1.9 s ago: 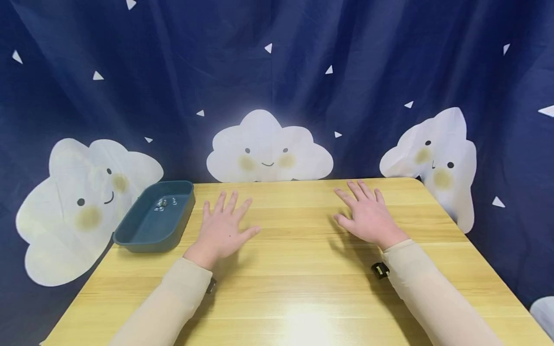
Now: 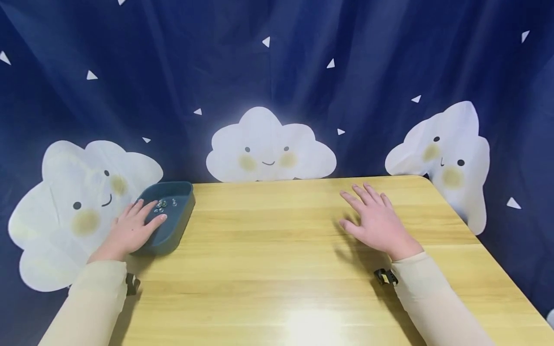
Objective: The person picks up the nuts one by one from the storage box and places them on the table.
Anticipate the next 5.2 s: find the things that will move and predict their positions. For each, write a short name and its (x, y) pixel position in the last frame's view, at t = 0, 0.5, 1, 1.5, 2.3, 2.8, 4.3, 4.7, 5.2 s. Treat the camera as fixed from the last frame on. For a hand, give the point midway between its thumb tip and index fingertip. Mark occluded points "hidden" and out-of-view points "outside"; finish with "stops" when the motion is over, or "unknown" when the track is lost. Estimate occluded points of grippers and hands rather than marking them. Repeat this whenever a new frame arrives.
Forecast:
dark teal storage box: (163, 217) (162, 217) (164, 218) (173, 219) (205, 221) (223, 225) (292, 252) (299, 254) (301, 254)
brass hex nut: (164, 204) (164, 204) (166, 203) (176, 204) (208, 206) (220, 209) (283, 229) stops
silver hex nut: (161, 210) (161, 210) (163, 211) (173, 211) (205, 213) (218, 216) (282, 236) (283, 240) (283, 241)
small silver hex nut: (156, 210) (156, 210) (158, 211) (168, 211) (200, 213) (213, 216) (276, 236) (277, 241) (278, 241)
left hand: (156, 209) (152, 213) (151, 218) (161, 223) (192, 229) (215, 236) (265, 290) (276, 299) (276, 305)

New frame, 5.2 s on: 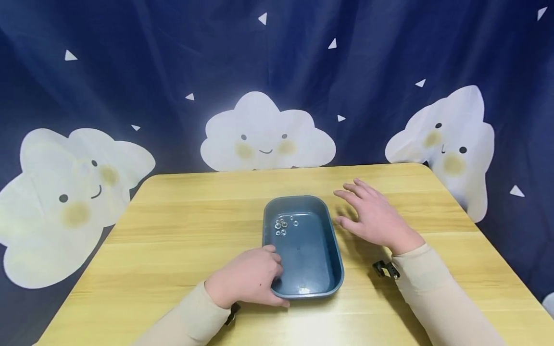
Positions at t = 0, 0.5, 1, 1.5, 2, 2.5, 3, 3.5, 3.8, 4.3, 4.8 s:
brass hex nut: (284, 225) (284, 225) (284, 225) (284, 225) (284, 225) (284, 226) (292, 233) (295, 230) (297, 228) (300, 224) (325, 213)
right hand: (336, 206) (324, 212) (304, 212) (288, 216) (283, 227) (282, 231) (292, 234) (298, 243) (299, 239) (304, 228) (327, 215)

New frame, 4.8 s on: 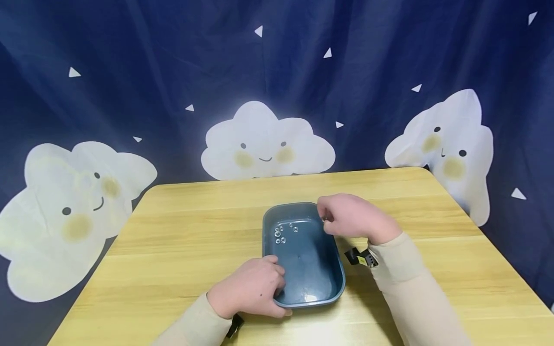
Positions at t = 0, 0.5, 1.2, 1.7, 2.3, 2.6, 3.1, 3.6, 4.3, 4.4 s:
brass hex nut: (324, 219) (331, 213) (335, 217) (333, 219) hidden hidden hidden (335, 219) stops
right hand: (326, 222) (334, 216) (337, 218) (335, 219) (330, 212) (321, 211) (300, 220) (281, 242) (286, 249) (287, 250)

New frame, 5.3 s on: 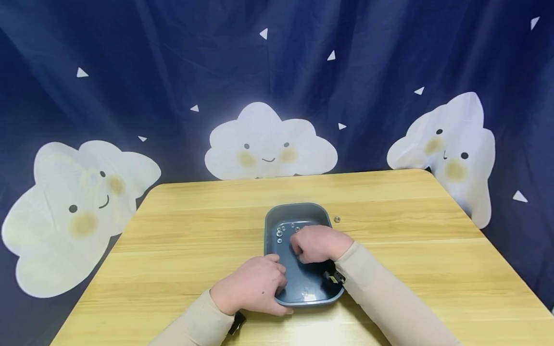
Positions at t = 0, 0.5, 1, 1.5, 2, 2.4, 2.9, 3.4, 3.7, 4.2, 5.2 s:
silver hex nut: (298, 255) (301, 246) (313, 234) (326, 225) (342, 217) (345, 218) (343, 217) (341, 216) hidden hidden (341, 215)
right hand: (301, 256) (304, 248) (317, 236) (330, 226) (343, 218) (347, 217) (345, 218) (340, 215) (337, 210) (328, 208) (285, 237)

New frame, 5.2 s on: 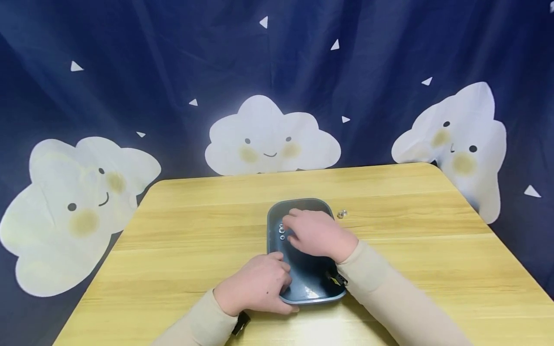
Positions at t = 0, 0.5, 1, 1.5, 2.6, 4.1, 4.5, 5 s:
small silver hex nut: (282, 237) (280, 241) (285, 243) (294, 251) (302, 251) (342, 213) (346, 211) (351, 213)
right hand: (288, 235) (284, 251) (290, 253) (299, 254) (305, 253) (346, 215) (351, 215) (357, 216)

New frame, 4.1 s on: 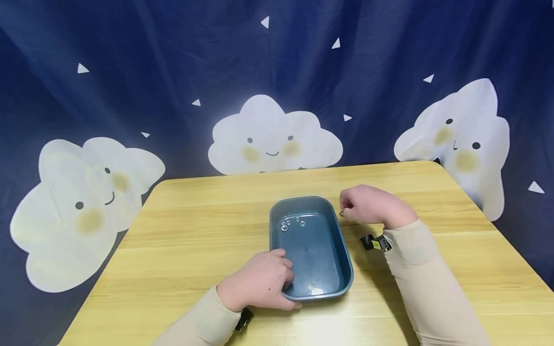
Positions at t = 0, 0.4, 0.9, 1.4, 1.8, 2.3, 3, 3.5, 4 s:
right hand: (348, 212) (353, 212) (359, 214) (355, 211) (350, 209) (350, 206) (344, 205) (335, 207) (327, 214)

